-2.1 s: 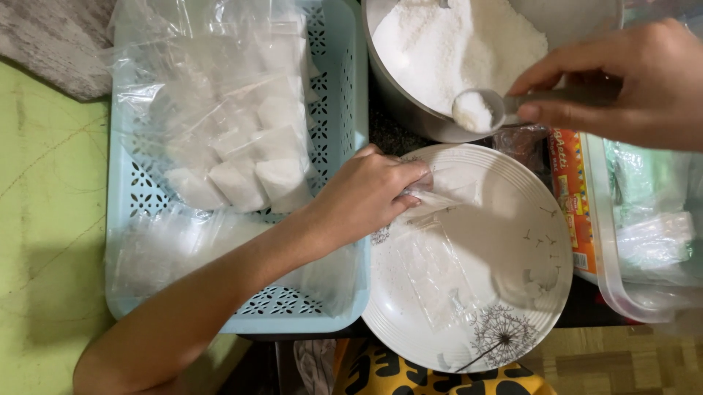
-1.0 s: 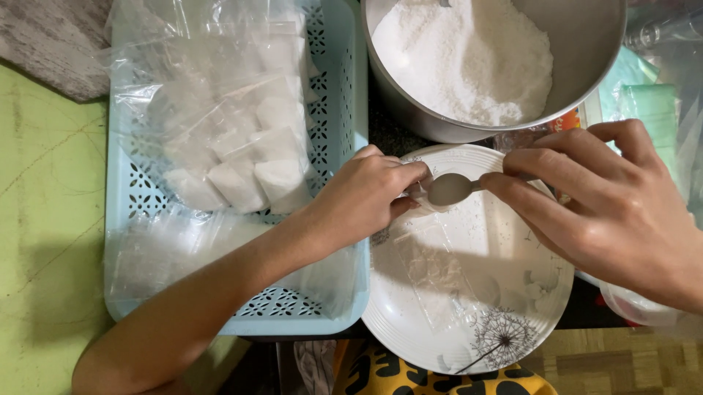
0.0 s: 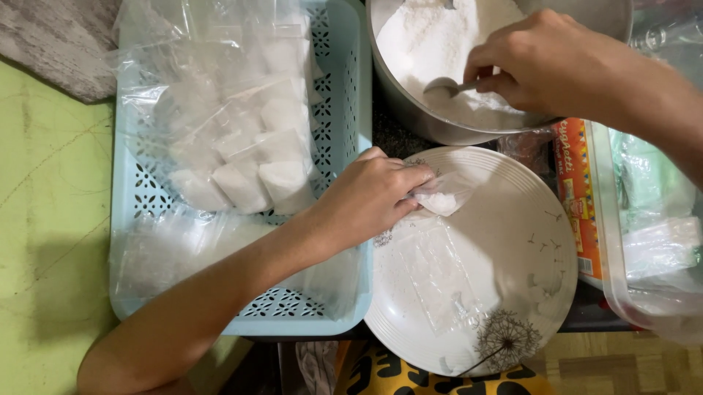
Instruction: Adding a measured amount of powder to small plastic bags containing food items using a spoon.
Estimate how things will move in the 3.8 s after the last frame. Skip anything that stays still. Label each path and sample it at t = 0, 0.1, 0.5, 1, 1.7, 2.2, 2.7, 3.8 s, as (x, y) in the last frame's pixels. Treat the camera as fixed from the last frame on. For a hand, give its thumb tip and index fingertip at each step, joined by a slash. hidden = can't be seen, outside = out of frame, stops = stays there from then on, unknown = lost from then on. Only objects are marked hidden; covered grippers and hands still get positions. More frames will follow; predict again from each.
grey measuring spoon: (472, 86) (476, 94) (492, 88) (530, 123) (489, 174) (509, 75) (457, 34) (520, 92)
right hand: (482, 83)/(472, 85) (494, 89)/(481, 94) (511, 83)/(494, 84) (536, 143)/(531, 122) (504, 174)/(498, 165) (524, 74)/(517, 68) (473, 23)/(461, 24) (544, 76)/(527, 93)

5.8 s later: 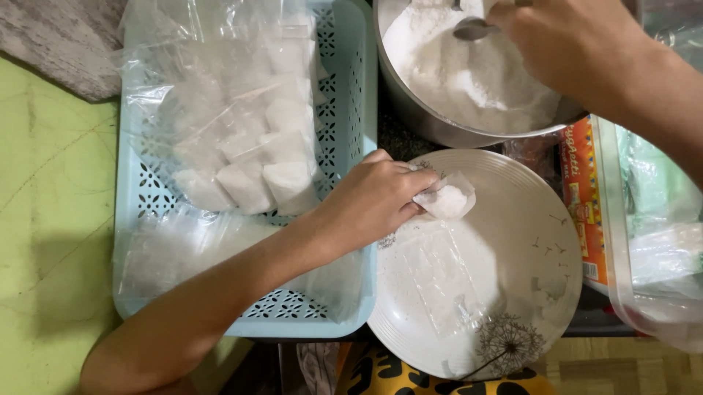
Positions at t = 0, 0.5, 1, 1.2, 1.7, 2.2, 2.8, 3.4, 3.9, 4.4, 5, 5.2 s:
grey measuring spoon: hidden (494, 104) (528, 103) (526, 138) (502, 176) (493, 180) (506, 30) (484, 88) (506, 88) (520, 156) (489, 181) (501, 193)
left hand: (421, 212)/(429, 193) (417, 208)/(431, 191) (420, 206)/(433, 190) (423, 203)/(429, 192) (423, 208)/(413, 199) (420, 207)/(426, 192) (427, 212)/(431, 193) (424, 211)/(429, 194) (426, 210)/(426, 195) (420, 204)/(430, 190) (419, 206)/(416, 198) (420, 208)/(429, 192)

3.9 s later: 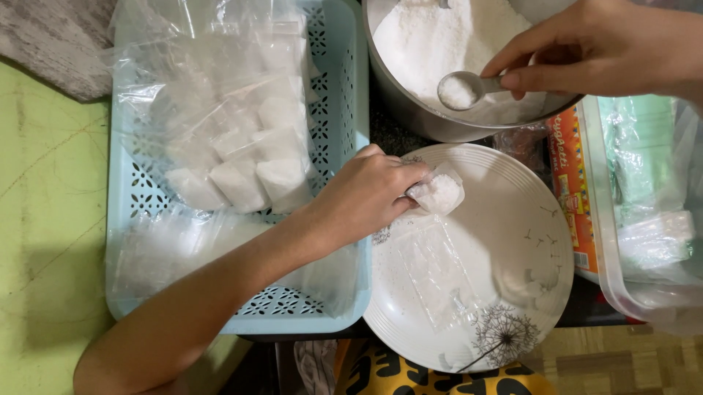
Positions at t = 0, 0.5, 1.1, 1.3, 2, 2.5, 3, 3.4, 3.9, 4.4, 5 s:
grey measuring spoon: (494, 83) (509, 146) (480, 172) (491, 182) (534, 63) stops
long clear plastic bag: (431, 228) (431, 229) (432, 229) (430, 232) (433, 227) (433, 217) (445, 200) (446, 193) (490, 175) (467, 190) (449, 228)
left hand: (420, 206)/(420, 191) (414, 200)/(423, 186) (413, 202)/(410, 194) (414, 204)/(422, 188) (414, 199)/(420, 190) (415, 206)/(429, 186) (445, 192)/(447, 188) (458, 182)/(459, 171) (453, 197)/(458, 191) (457, 190)/(463, 178) (458, 198)/(444, 199)
right hand: (508, 86)/(487, 82) (522, 151)/(495, 136) (497, 177)/(487, 168) (516, 177)/(485, 181) (511, 54)/(509, 53) (476, 192)/(471, 189) (472, 211)/(476, 168) (464, 189)/(450, 174) (548, 166)/(530, 146) (458, 212)/(448, 222) (436, 227)/(437, 227)

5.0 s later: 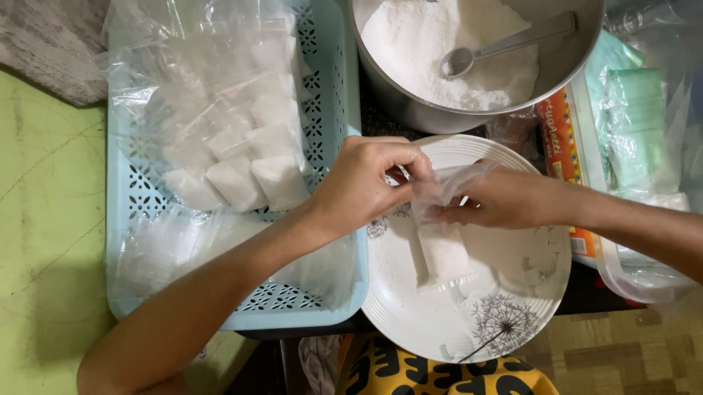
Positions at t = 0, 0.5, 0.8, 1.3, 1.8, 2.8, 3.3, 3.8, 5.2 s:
grey measuring spoon: (507, 43) (507, 43) (507, 43) (507, 43) outside (494, 62) (509, 123) (484, 108) (468, 84)
left hand: (445, 186)/(432, 187) (433, 194)/(404, 195) (428, 199)/(438, 167) (430, 201)/(427, 181) (428, 199)/(424, 183) (429, 196)/(427, 181) (434, 197)/(420, 185) (433, 198)/(425, 180) (429, 199)/(431, 169)
right hand: (428, 218)/(429, 218) (466, 202)/(490, 182) (462, 187)/(464, 180) (496, 53)/(495, 23) outside (508, 83)/(492, 71) (522, 155)/(495, 132) (512, 123)/(494, 132) (477, 84)/(472, 89)

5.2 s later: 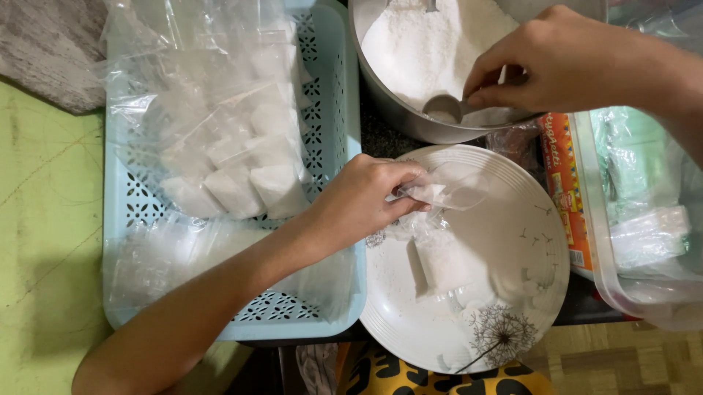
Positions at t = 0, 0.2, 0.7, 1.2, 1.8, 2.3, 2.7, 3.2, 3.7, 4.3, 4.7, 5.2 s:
grey measuring spoon: (470, 105) (479, 88) (530, 127) (491, 163) (478, 44) (464, 85) (481, 70) (523, 110) (509, 153) (466, 62) (475, 61) (475, 61)
long clear plastic bag: (437, 233) (437, 233) (439, 233) (440, 232) (437, 233) (438, 232) (439, 232) (440, 233) (442, 233) (438, 223) (444, 227) (453, 214)
left hand: (429, 211)/(431, 181) (431, 210)/(431, 183) (431, 211)/(419, 193) (432, 210)/(427, 186) (429, 212)/(434, 186) (429, 213)/(435, 187) (429, 210)/(433, 189) (431, 210)/(425, 184) (435, 209)/(419, 197) (439, 195)/(438, 164) (443, 198)/(447, 187) (447, 201)/(449, 204)
right hand: (478, 97)/(473, 101) (486, 85)/(482, 85) (521, 139)/(514, 118) (507, 149)/(503, 148) (508, 44)/(477, 34) (481, 78)/(458, 85) (498, 63)/(482, 66) (524, 128)/(510, 103) (529, 135)/(508, 143) (489, 57)/(477, 62) (465, 205)/(442, 143) (477, 200)/(480, 123)

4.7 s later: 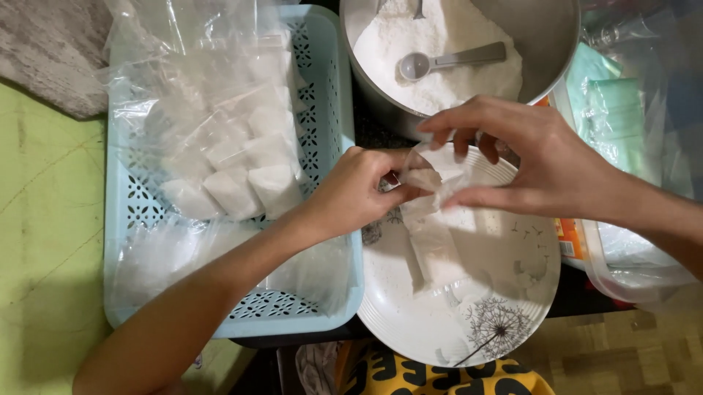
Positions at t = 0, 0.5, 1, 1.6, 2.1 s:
long clear plastic bag: (433, 219) (440, 204) (464, 172) stops
left hand: (430, 191)/(434, 181) (434, 193)/(437, 198) (437, 222)/(434, 192) (426, 173)/(430, 171) (423, 185)/(430, 183)
right hand: (450, 195)/(425, 137) (460, 189)/(459, 116) (470, 167)/(482, 159) (454, 193)/(462, 153) (442, 192)/(438, 147)

